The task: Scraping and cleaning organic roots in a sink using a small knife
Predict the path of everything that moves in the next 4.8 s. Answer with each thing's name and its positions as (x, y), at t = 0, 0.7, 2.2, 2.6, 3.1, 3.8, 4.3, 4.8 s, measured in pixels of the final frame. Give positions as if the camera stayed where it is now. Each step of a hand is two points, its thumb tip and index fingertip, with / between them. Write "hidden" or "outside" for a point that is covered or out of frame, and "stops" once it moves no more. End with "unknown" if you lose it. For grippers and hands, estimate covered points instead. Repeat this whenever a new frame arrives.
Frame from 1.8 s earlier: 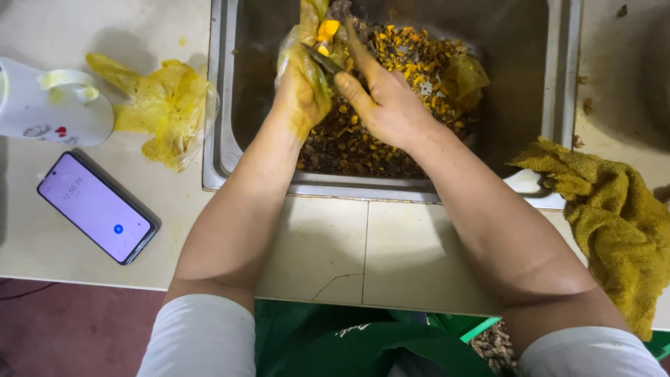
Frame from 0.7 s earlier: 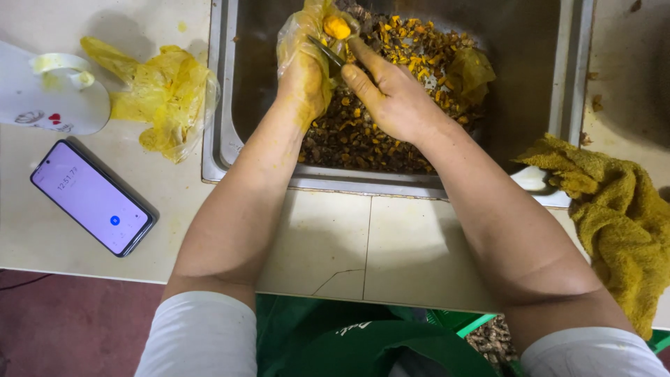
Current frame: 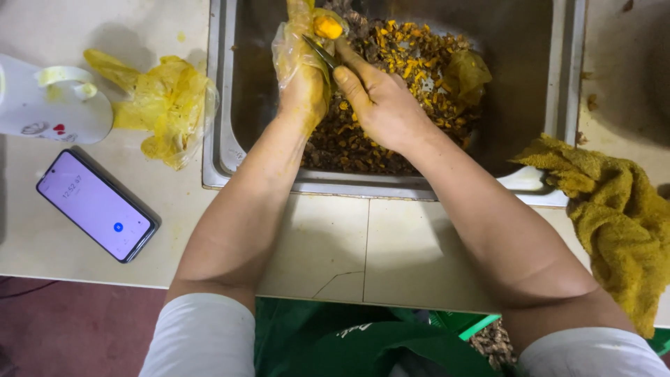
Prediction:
small knife: (329, 60) (337, 56) (353, 48) (352, 44) (357, 44) (340, 59) stops
turmeric root piece: (328, 26) (333, 26) (338, 38) (345, 35) (336, 26) (321, 27) stops
left hand: (297, 3)/(322, 22) (324, 7)/(342, 18) (328, 22)/(343, 22) (340, 20)/(353, 16) (329, 6)/(342, 17) (313, 4)/(333, 22) (305, 14)/(330, 18) (307, 11)/(340, 5)
right hand: (338, 72)/(338, 40) (345, 68)/(344, 40) (361, 59)/(376, 80) (361, 54)/(369, 69) (365, 49)/(378, 89) (348, 68)/(369, 74) stops

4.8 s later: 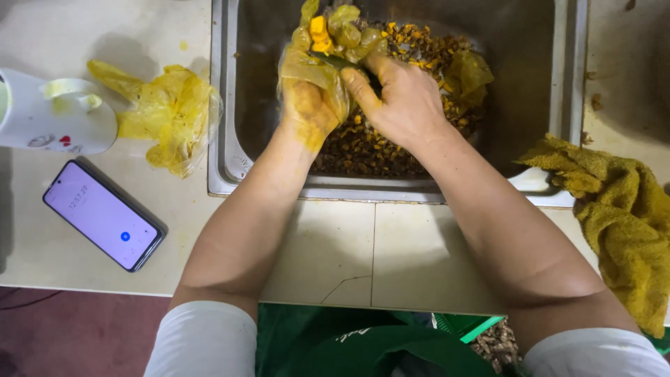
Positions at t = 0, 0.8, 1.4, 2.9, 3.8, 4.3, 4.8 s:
small knife: (343, 65) (352, 54) (356, 51) (358, 54) (353, 45) (355, 39) (358, 49)
turmeric root piece: (320, 34) (328, 33) (331, 25) (350, 26) (350, 17) (356, 17) (359, 27)
left hand: (307, 20)/(341, 14) (316, 19)/(346, 14) (298, 6)/outside (346, 22)/(349, 5) (350, 30)/(352, 8) (356, 34)/(353, 4) (362, 50)/(353, 7)
right hand: (348, 75)/(369, 82) (354, 62)/(374, 67) (363, 61)/(390, 81) (358, 66)/(366, 11) (362, 58)/(367, 11) (365, 57)/(369, 10) (361, 62)/outside

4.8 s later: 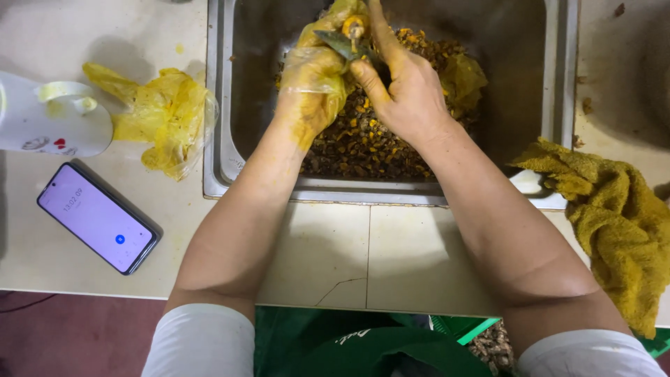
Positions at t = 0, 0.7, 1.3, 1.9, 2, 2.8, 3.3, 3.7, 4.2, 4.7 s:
small knife: (354, 50) (358, 36) (358, 35) (349, 45) (347, 48) (355, 25) (358, 38) (363, 29) (365, 30) (350, 49)
turmeric root piece: (355, 28) (356, 41) (356, 42) (354, 36) (351, 37) (357, 28) (359, 26) (363, 20) (362, 21) (350, 23)
left hand: (357, 52)/(348, 9) (353, 61)/(355, 28) (348, 60)/(342, 32) (341, 51)/(334, 33) (343, 45)/(331, 36) (346, 33)/(342, 3) (353, 37)/(349, 2) (359, 41)/(352, 14) (353, 40)/(353, 8) (347, 34)/outside
right hand: (356, 64)/(376, 1) (367, 51)/(366, 7) (365, 53)/(367, 6) (356, 58)/(360, 7) (354, 61)/(358, 7) (368, 51)/(365, 6) (368, 54)/(371, 5) (371, 47)/(371, 5) (371, 48)/(357, 58) (360, 64)/(368, 6)

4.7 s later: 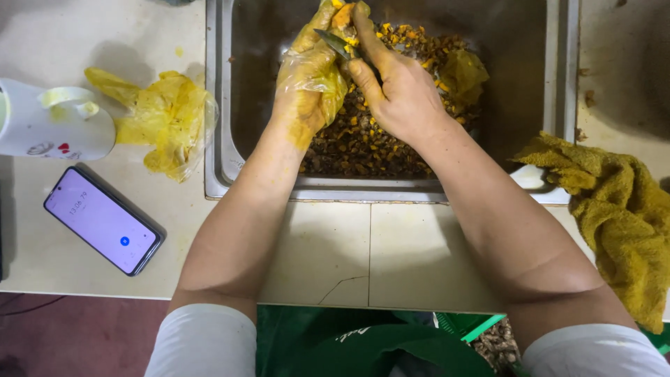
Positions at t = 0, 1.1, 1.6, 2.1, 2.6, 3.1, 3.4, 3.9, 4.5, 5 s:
small knife: (343, 49) (366, 32) (331, 68) (329, 65) (332, 59) (336, 54) (329, 66) (336, 59) (338, 61) (339, 54)
turmeric root piece: (343, 23) (336, 29) (331, 40) (331, 38) (332, 38) (333, 36) (331, 40) (335, 43) (323, 40) (336, 40)
left hand: (340, 35)/outside (324, 15)/(338, 10) (300, 11)/(341, 9) (304, 17)/(333, 6) (298, 17)/(336, 5) (306, 14)/(332, 5) (306, 11)/(338, 8) (312, 17)/(337, 19) (296, 19)/(321, 37) (301, 19)/(333, 31)
right hand: (353, 64)/(359, 6) (369, 40)/(376, 3) (342, 77)/(352, 16) (339, 76)/(344, 17) (342, 67)/(351, 13) (346, 67)/(350, 13) (340, 75)/(354, 13) (347, 69)/(358, 28) (344, 68)/(369, 116) (346, 63)/(367, 115)

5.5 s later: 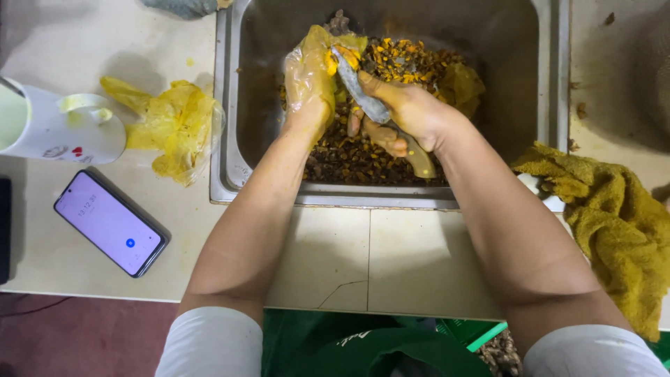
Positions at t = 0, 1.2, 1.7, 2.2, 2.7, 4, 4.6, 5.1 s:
small knife: (372, 107) (640, 25) (531, 69) (459, 99) (408, 120) (418, 90) (412, 95) (412, 95)
pile of turmeric peelings: (380, 113) (380, 113) (380, 113) (377, 115) (362, 126) (381, 123) stops
left hand: (315, 30)/(342, 43) (362, 61)/(368, 56) (355, 69)/(361, 52) (376, 107)/(374, 51) (367, 110)/(378, 120) (340, 110)/(341, 94) (340, 114)/(342, 109) (336, 118)/(344, 115)
right hand: (361, 75)/(354, 133) outside (502, 39)/(499, 45) (407, 119)/(407, 106) (395, 119)/(379, 68) (429, 95)/(432, 86) (410, 118)/(418, 107) (417, 112)/(417, 107)

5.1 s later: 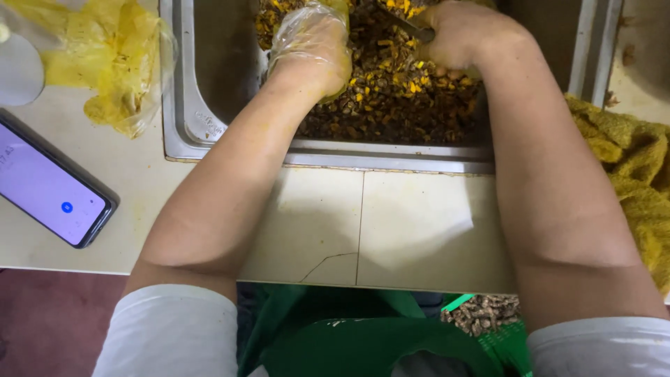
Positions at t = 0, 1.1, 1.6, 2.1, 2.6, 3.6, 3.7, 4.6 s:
small knife: (417, 30) (402, 59) (394, 75) (395, 46) (403, 36) (408, 40) stops
pile of turmeric peelings: (375, 68) (368, 40) (367, 48) (377, 53) (377, 54) (371, 64) (370, 64) (371, 71)
left hand: (324, 57)/(333, 54) (361, 80)/(354, 108) (350, 126)/(349, 135) (316, 100)/(319, 99) (309, 47)/(313, 30) (319, 42)/(326, 1) (286, 47)/(305, 11) (332, 68)/(337, 56)
right hand: (421, 53)/(422, 47) (421, 72)/(394, 56) (406, 84)/(382, 68) (402, 66)/(392, 35) (405, 55)/(400, 25) (412, 53)/(397, 27) stops

